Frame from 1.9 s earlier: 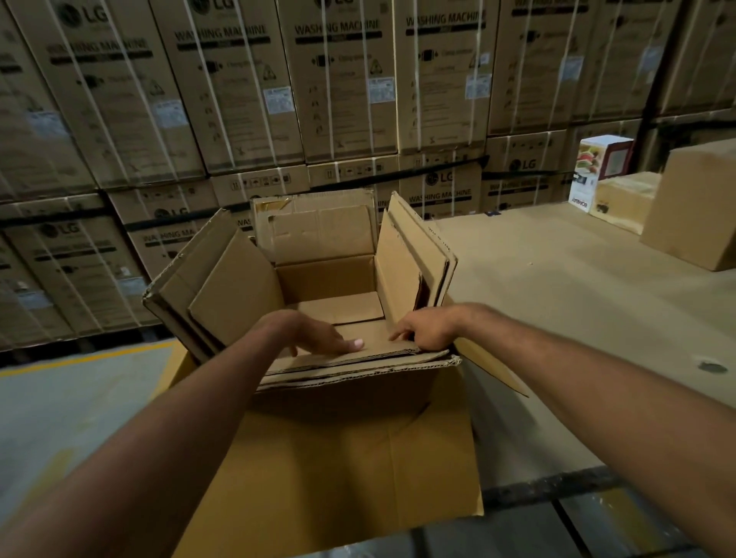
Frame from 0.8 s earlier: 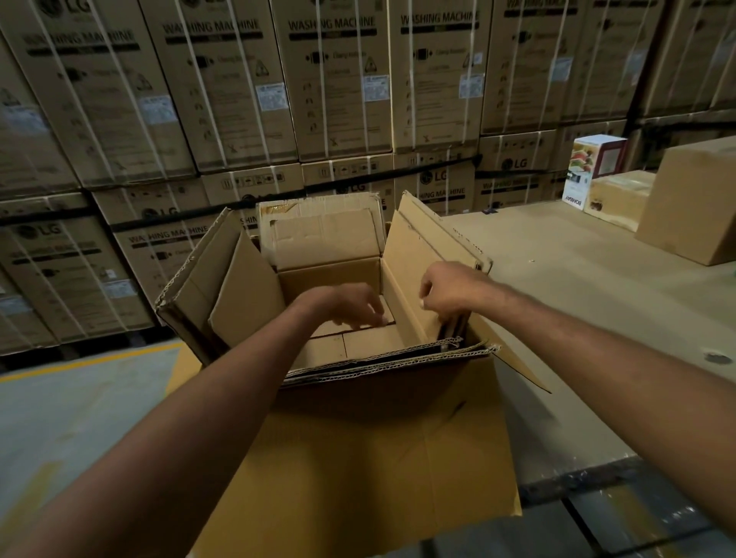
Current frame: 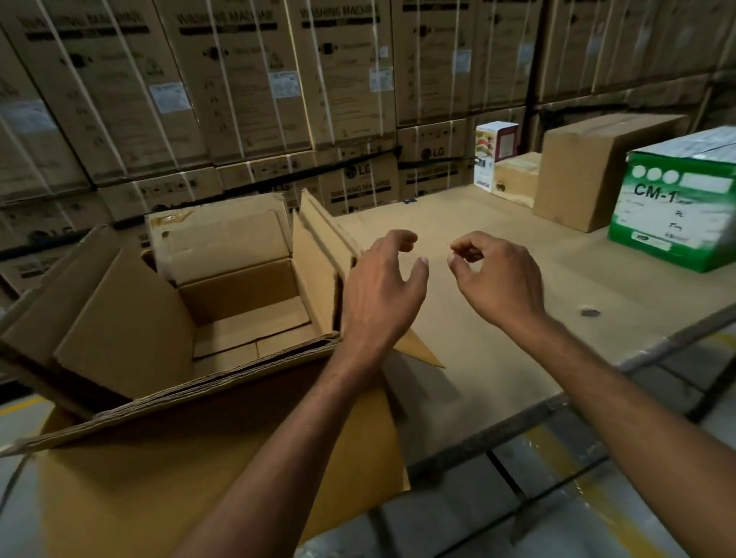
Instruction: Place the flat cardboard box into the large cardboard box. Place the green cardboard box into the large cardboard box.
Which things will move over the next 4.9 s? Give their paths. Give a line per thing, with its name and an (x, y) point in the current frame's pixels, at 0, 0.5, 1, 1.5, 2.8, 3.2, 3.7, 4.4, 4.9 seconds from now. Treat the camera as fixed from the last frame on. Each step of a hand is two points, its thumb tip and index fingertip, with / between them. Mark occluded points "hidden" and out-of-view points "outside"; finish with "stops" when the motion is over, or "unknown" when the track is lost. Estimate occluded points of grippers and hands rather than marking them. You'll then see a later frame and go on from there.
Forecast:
green and white CM-1 tape box: (684, 201) (684, 201) (684, 201) (684, 201) (722, 230) outside (662, 244) (481, 72) (218, 3)
left hand: (434, 253)/(419, 229) (638, 267)/(618, 251) (703, 206)/(688, 201) (714, 154)/(692, 157) (729, 161)/(692, 162) outside/(707, 161) outside/(694, 175) (491, 61)/(432, 17) (130, 9)/outside
right hand: (460, 255)/(461, 244) (660, 273)/(654, 258) (724, 224)/(723, 214) outside outside outside outside (702, 34)/(712, 2) (341, 24)/outside

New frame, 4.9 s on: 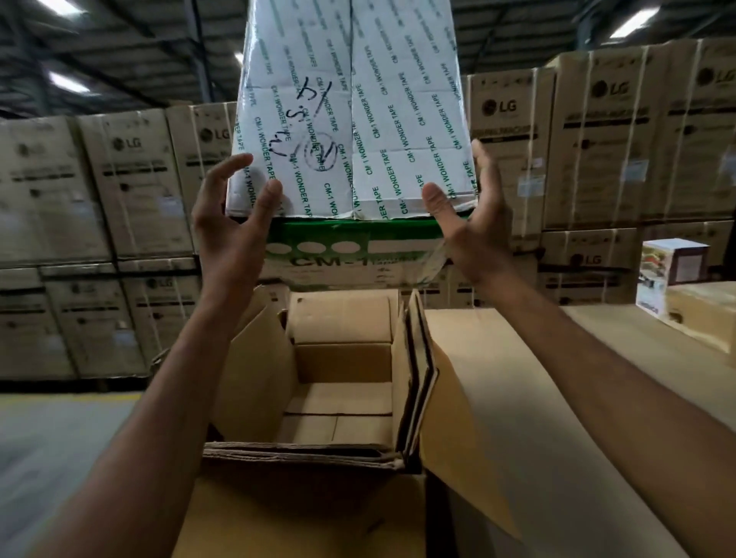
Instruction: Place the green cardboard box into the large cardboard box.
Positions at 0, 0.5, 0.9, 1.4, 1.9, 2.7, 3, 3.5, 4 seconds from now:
green and white CM-1 tape box: (354, 161) (310, 294) (296, 329) (298, 356) (301, 367) (300, 368) (287, 365) (286, 368) (303, 370)
left hand: (278, 184)/(252, 162) (257, 272)/(251, 262) (244, 281)/(243, 279) (250, 329)/(253, 321) (257, 351)/(260, 338) (251, 354)/(242, 352) (244, 332)/(248, 333) (176, 324)/(165, 309) (272, 340)/(280, 344)
right hand: (427, 185)/(474, 145) (356, 275)/(378, 260) (345, 282)/(368, 274) (336, 331)/(355, 324) (327, 353)/(353, 348) (296, 335)/(308, 341) (273, 290)/(267, 293) (223, 343)/(207, 331) (285, 338)/(297, 350)

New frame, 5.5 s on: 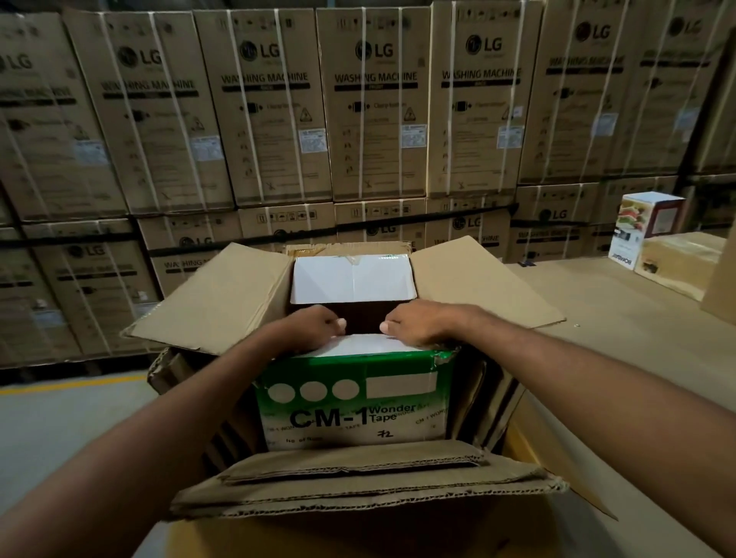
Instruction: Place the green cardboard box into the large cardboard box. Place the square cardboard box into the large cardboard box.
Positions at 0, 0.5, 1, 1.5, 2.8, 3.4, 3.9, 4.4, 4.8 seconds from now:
green and white CM-1 tape box: (354, 351) (350, 357) (350, 358) (356, 356) (355, 352) (351, 331) (351, 331) (351, 331) hidden
left hand: (343, 321)/(339, 335) (345, 265)/(327, 285) (343, 365)/(331, 371) (332, 351)/(332, 327) (323, 278)/(320, 247) (388, 306)/(377, 293) (632, 341)/(602, 308) outside outside
right hand: (380, 318)/(399, 337) (412, 250)/(411, 286) (386, 345)/(375, 346) (388, 338)/(373, 314) (384, 278)/(376, 245) (413, 313)/(414, 298) (613, 345)/(608, 334) outside outside

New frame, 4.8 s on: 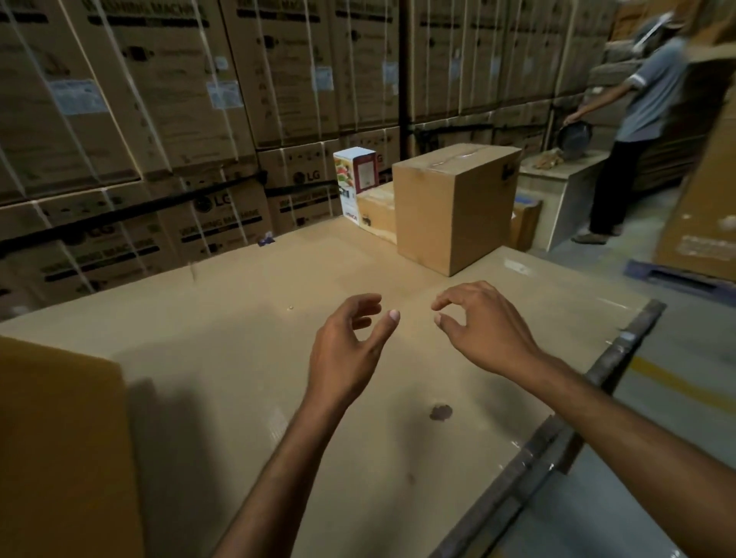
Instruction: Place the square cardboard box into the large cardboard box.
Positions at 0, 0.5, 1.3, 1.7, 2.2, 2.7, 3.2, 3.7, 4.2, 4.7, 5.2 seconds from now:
taped brown cardboard box with label: (454, 207) (454, 207) (475, 180) (473, 168) (468, 166) (454, 172) (452, 172) (444, 180) (416, 191) (352, 247) (319, 322)
left hand: (399, 305)/(384, 292) (455, 220)/(446, 211) (455, 180)/(450, 173) (445, 165)/(432, 164) (428, 176)/(400, 164) (433, 193)/(397, 167) (426, 170)/(395, 178) (415, 189)/(393, 180) (378, 186)/(349, 168) (319, 271)/(273, 242) (286, 382)/(193, 352)
right hand: (440, 311)/(436, 303) (476, 211)/(473, 199) (469, 179)/(469, 171) (465, 192)/(467, 191) (458, 194)/(457, 197) (487, 145)/(524, 123) (477, 174)/(497, 163) (471, 189)/(476, 173) (444, 188)/(452, 158) (399, 250)/(399, 204) (379, 333)/(386, 266)

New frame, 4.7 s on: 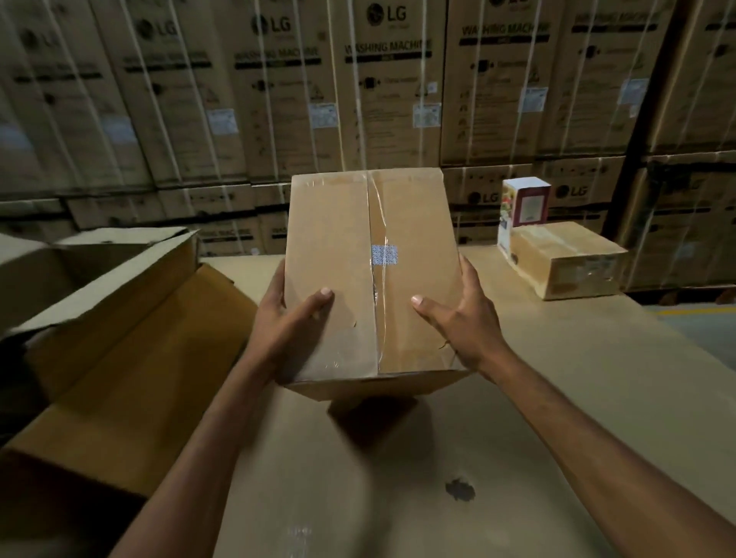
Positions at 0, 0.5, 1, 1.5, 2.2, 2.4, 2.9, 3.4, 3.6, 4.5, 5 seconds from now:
taped brown cardboard box with label: (374, 282) (295, 335) (282, 374) (292, 397) (311, 336) (302, 301) (282, 393) (257, 391) (212, 336) (259, 369) (280, 364)
left hand: (329, 294)/(308, 258) (242, 367)/(205, 317) (165, 316)/(204, 316) (159, 316)/(225, 335) (260, 295)/(241, 273) (259, 339)/(218, 275) (166, 347)/(216, 345) (194, 322)/(185, 298) (131, 234)/(122, 205) (222, 325)/(218, 294) (225, 319)/(245, 312)
right hand: (413, 300)/(453, 254) (341, 367)/(391, 310) (338, 311)/(357, 325) (401, 321)/(376, 330) (346, 294)/(368, 274) (336, 335)/(383, 274) (368, 324)/(374, 320) (308, 320)/(332, 300) (264, 229)/(290, 219) (287, 328)/(313, 282) (250, 348)/(274, 305)

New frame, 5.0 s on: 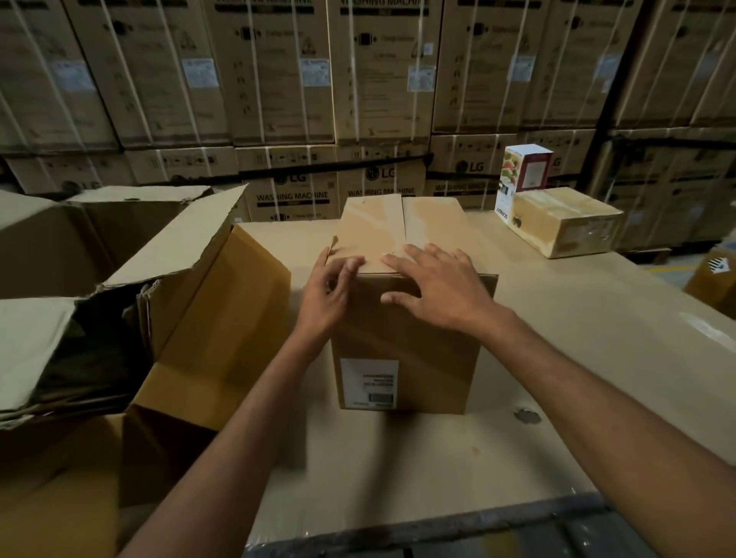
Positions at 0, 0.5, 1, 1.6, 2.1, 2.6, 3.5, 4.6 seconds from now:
taped brown cardboard box with label: (408, 305) (412, 301) (414, 245) outside outside outside outside outside
left hand: (358, 264)/(364, 259) (374, 240)/(338, 257) (387, 209)/(340, 207) outside outside outside outside outside
right hand: (382, 291)/(387, 252) (428, 244)/(470, 252) (438, 207)/(473, 215) outside outside outside outside/(38, 178) outside

